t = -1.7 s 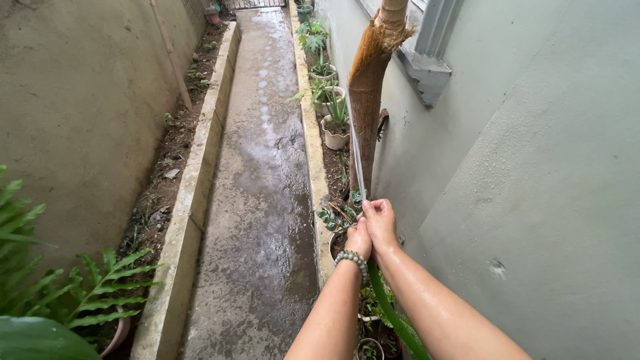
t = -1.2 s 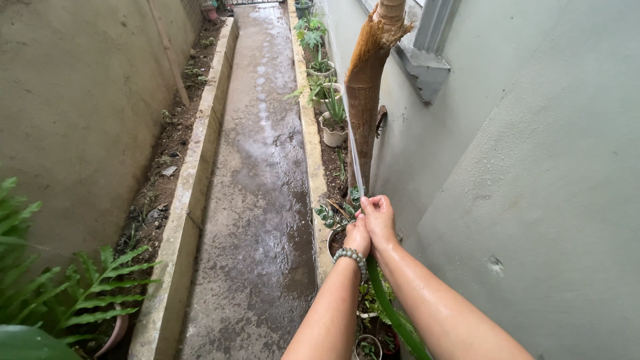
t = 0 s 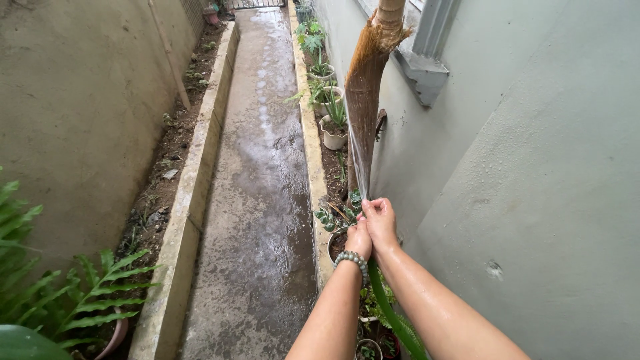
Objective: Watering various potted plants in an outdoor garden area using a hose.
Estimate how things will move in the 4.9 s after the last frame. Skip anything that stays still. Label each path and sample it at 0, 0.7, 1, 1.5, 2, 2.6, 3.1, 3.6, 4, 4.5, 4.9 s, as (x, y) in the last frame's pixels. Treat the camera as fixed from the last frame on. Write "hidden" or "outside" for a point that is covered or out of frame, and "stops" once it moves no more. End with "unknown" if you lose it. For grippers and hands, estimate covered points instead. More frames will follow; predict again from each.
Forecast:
green garden hose: (385, 304) (385, 304) (384, 304) (385, 303) (386, 306) (389, 313) stops

